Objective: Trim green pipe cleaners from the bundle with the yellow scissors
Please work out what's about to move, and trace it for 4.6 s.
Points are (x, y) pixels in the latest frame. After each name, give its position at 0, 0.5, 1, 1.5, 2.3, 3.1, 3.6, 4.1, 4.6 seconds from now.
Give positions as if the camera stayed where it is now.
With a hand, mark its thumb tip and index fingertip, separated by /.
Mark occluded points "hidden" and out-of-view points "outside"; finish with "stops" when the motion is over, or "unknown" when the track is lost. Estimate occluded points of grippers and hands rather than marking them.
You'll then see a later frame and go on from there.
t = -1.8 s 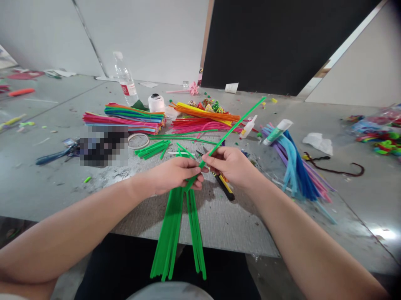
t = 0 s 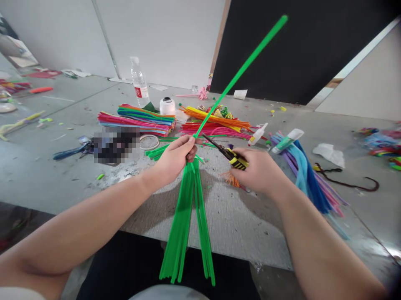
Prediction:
yellow and black cutters: (233, 157) (229, 162) (228, 164) (228, 165) (228, 166) (228, 167) (230, 166) (234, 167) hidden
long green pipe cleaner: (229, 87) (241, 114) (227, 117) (218, 124) (223, 125) (215, 147) (214, 149) (209, 132) (232, 152)
small bunch of short green pipe cleaner pieces: (190, 151) (194, 158) (195, 162) (195, 163) (195, 163) (194, 162) (194, 160) (186, 155) (198, 165)
left hand: (195, 137)/(199, 145) (202, 143)/(205, 154) (203, 148)/(207, 157) (203, 149)/(207, 158) (202, 152)/(205, 161) (203, 156)/(204, 163) (204, 165)/(196, 165) (201, 149)/(188, 151) (213, 169)/(203, 172)
right hand: (232, 169)/(227, 161) (228, 171)/(228, 171) (227, 174)/(234, 176) (228, 175)/(235, 177) (226, 175)/(234, 178) (221, 172)/(237, 180) (222, 174)/(235, 172) (220, 167)/(230, 166) (215, 159)/(219, 167)

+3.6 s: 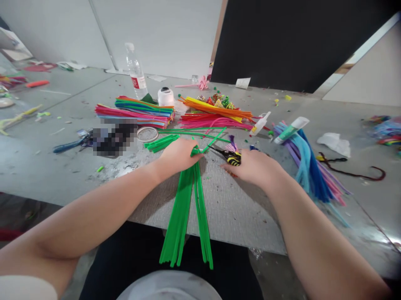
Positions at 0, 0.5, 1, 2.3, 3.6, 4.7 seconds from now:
yellow and black cutters: (231, 157) (235, 157) hidden (258, 164) stops
long green pipe cleaner: (214, 140) (208, 121) (232, 141) (214, 154) (214, 150) (191, 128)
small bunch of short green pipe cleaner pieces: (194, 152) (185, 146) (197, 155) (199, 173) (195, 171) (193, 151)
left hand: (204, 156)/(196, 156) (200, 139)/(187, 142) (212, 159)/(202, 163) (214, 163)/(214, 171) (214, 160)/(210, 165) (195, 135)/(203, 136)
right hand: (222, 165)/(236, 163) (221, 158)/(231, 157) (214, 148)/(219, 157) (205, 157)/(211, 155) (205, 153)/(213, 161) (196, 170)/(201, 179)

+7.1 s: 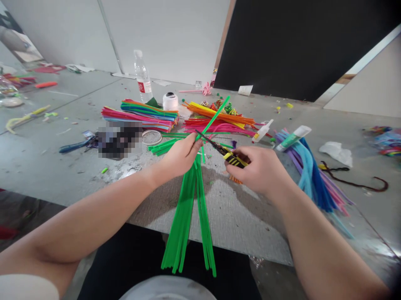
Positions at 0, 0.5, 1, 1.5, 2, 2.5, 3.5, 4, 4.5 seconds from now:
yellow and black cutters: (231, 157) (228, 157) (232, 153) (241, 163) (258, 167) stops
long green pipe cleaner: (210, 123) (209, 125) (212, 141) (212, 141) (208, 149) (204, 156) (201, 152) (203, 153) (191, 146)
small bunch of short green pipe cleaner pieces: (196, 146) (196, 146) (196, 145) (187, 144) (190, 148) (192, 150) (196, 160) (192, 171) (172, 119)
left hand: (201, 141)/(198, 147) (201, 142)/(195, 150) (201, 142)/(196, 150) (193, 130)/(194, 138) (195, 136)/(203, 138) (201, 139)/(206, 143) (213, 153)/(206, 157) (216, 162)/(212, 169) (180, 121)/(182, 128)
right hand: (228, 165)/(234, 165) (226, 164)/(232, 166) (227, 158)/(239, 165) (231, 175)/(252, 167) (213, 154)/(206, 148) (211, 145)/(206, 144) (207, 148)/(203, 146) (204, 152)/(205, 150) (196, 139)/(201, 140)

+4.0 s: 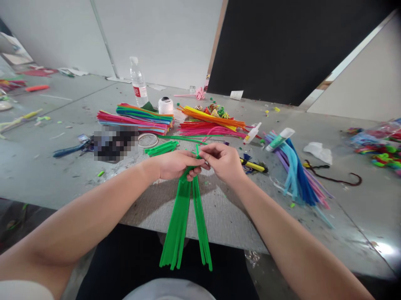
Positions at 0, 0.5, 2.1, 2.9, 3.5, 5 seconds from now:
long green pipe cleaner: (197, 154) (186, 147) hidden hidden hidden hidden
small bunch of short green pipe cleaner pieces: (187, 171) (168, 122) hidden hidden hidden hidden
short green pipe cleaner piece: hidden hidden hidden (161, 136) (187, 140) (175, 134)
left hand: (210, 162)/(206, 169) (176, 124)/(178, 131) (163, 149)/(156, 145) (162, 138)/(150, 138) (193, 140)/(196, 145) (180, 128)/(185, 133)
right hand: (198, 153)/(199, 151) (191, 141)/(196, 142) (186, 144)/(188, 145) (171, 149)/(171, 150) (199, 145)/(199, 145) (203, 147)/(204, 147)

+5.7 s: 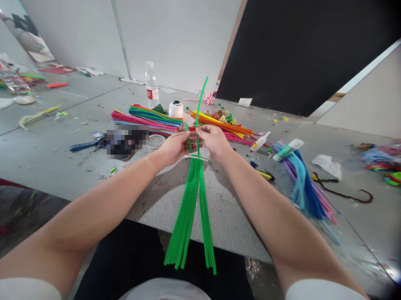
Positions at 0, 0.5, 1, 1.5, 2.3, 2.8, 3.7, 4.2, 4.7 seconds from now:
yellow and black cutters: (262, 175) (262, 175) (262, 175) (262, 175) (243, 159) (234, 165) (231, 170) stops
short green pipe cleaner piece: (189, 138) (192, 145) (191, 144) (192, 147) (197, 153) (203, 163) stops
long green pipe cleaner: (198, 115) (198, 110) (199, 115) (205, 108) (216, 110) (230, 128) (232, 139) (235, 135) (227, 140)
left hand: (191, 132)/(199, 134) (198, 136)/(198, 141) (197, 138)/(198, 142) (202, 138)/(197, 143) (205, 146)/(203, 153) (210, 163)/(208, 167) (210, 164)/(211, 169) stops
right hand: (194, 129)/(197, 132) (189, 125)/(196, 132) (190, 124)/(197, 131) (220, 157)/(223, 155) (245, 171)/(239, 164) (231, 174)/(227, 169) (227, 176)/(225, 176) (227, 175)/(224, 174) (227, 175)/(227, 176)

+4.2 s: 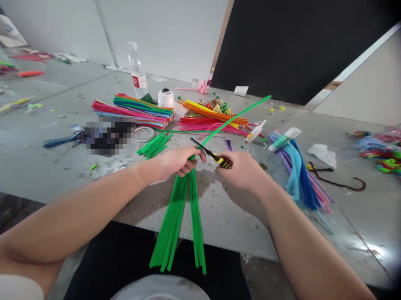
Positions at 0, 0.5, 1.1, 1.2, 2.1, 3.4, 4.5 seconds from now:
yellow and black cutters: (220, 160) (220, 161) (227, 154) (232, 152) (246, 162) stops
short green pipe cleaner piece: (192, 157) (192, 158) (191, 152) (191, 148) (183, 139) (193, 155) (191, 174)
long green pipe cleaner: (227, 122) (218, 129) (217, 141) (217, 141) (218, 140) (206, 128) (215, 150)
left hand: (201, 156)/(202, 162) (200, 156)/(203, 162) (198, 151)/(199, 157) (197, 150)/(193, 155) (189, 135)/(191, 138) (201, 149)/(203, 153) (209, 164)/(212, 172)
right hand: (220, 168)/(217, 166) (220, 168)/(219, 168) (221, 158)/(229, 163) (224, 157)/(234, 162) (204, 154)/(205, 154) (198, 165)/(204, 168) (209, 143)/(212, 154)

